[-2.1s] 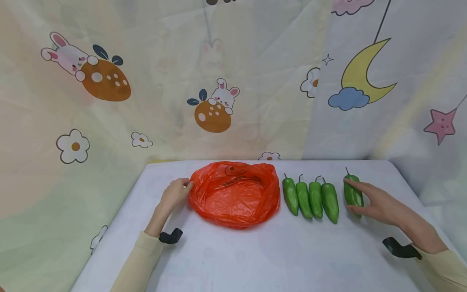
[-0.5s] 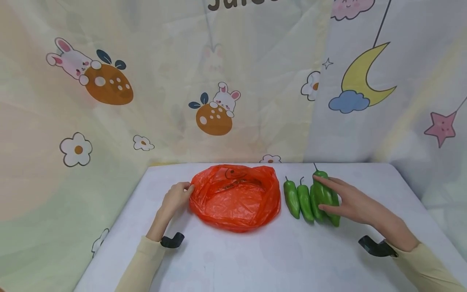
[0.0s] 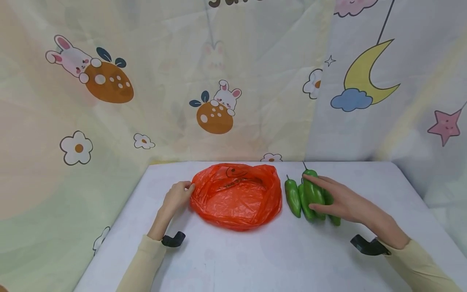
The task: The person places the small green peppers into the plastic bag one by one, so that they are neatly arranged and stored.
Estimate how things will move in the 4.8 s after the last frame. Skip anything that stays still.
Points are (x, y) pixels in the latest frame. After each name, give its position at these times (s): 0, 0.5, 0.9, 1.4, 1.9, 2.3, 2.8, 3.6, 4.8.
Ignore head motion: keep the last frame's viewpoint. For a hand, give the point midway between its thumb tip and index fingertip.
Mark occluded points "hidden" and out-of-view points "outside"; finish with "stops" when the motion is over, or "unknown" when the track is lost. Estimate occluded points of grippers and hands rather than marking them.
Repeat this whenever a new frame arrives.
small green pepper: (314, 191) (295, 194) (285, 191) (271, 185) (253, 185) (239, 191) (227, 196) (221, 196) (221, 196)
right hand: (308, 193) (291, 197) (281, 194) (265, 188) (248, 188) (234, 195) (221, 197) (216, 197) (214, 198)

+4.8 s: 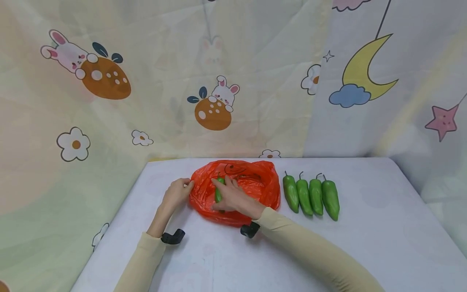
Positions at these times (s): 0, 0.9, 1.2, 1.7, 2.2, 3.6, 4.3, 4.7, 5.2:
right hand: (213, 194) (216, 193) (218, 193) (225, 191) (251, 188) (325, 197) (328, 202) (330, 199) (331, 194)

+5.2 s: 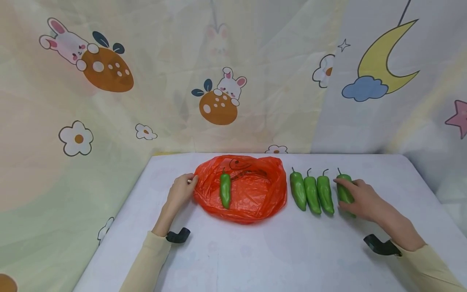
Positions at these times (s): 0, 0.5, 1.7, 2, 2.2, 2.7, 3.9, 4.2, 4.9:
small green pepper: (346, 195) (346, 193) (324, 183) (318, 183) (314, 183) (304, 185) (268, 181) (261, 181) (243, 186)
right hand: (341, 193) (340, 191) (316, 184) (310, 184) (307, 185) (299, 188) (262, 184) (254, 184) (237, 187)

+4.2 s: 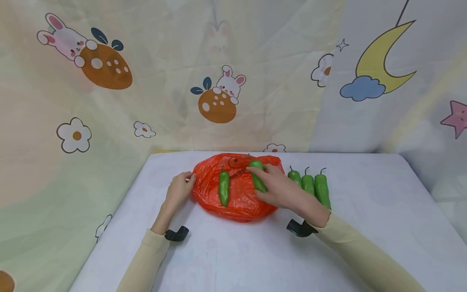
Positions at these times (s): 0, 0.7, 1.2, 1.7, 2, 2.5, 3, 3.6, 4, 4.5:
small green pepper: (260, 179) (242, 184) (239, 185) stops
right hand: (253, 182) (236, 186) (233, 186) (232, 185) (232, 186) (231, 186) (229, 184) (231, 184) (237, 184) (248, 180)

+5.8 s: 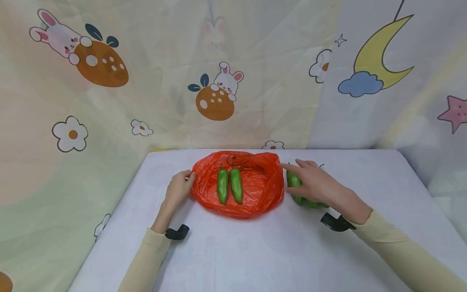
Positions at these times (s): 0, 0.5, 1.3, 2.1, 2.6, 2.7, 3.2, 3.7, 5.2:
small green pepper: (320, 189) (320, 189) (320, 189) (323, 188) (323, 186) (323, 186) (327, 176) (328, 173) (300, 168)
right hand: (285, 180) (298, 182) (317, 188) (318, 192) (321, 191) (321, 190) (323, 180) (322, 176) (291, 175)

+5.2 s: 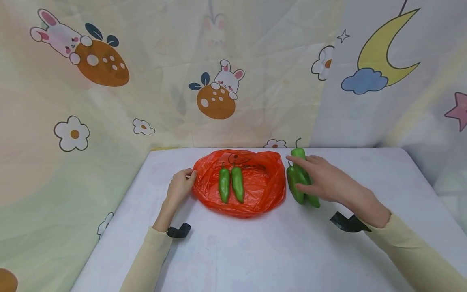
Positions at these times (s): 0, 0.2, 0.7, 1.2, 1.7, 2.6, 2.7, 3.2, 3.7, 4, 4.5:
small green pepper: (301, 168) (293, 169) (275, 168) (259, 170) (249, 177) (250, 180) (250, 180) (248, 182) stops
right hand: (293, 175) (284, 175) (266, 174) (251, 178) (242, 182) (243, 184) (244, 184) (242, 183) (241, 183) (240, 182) (242, 179)

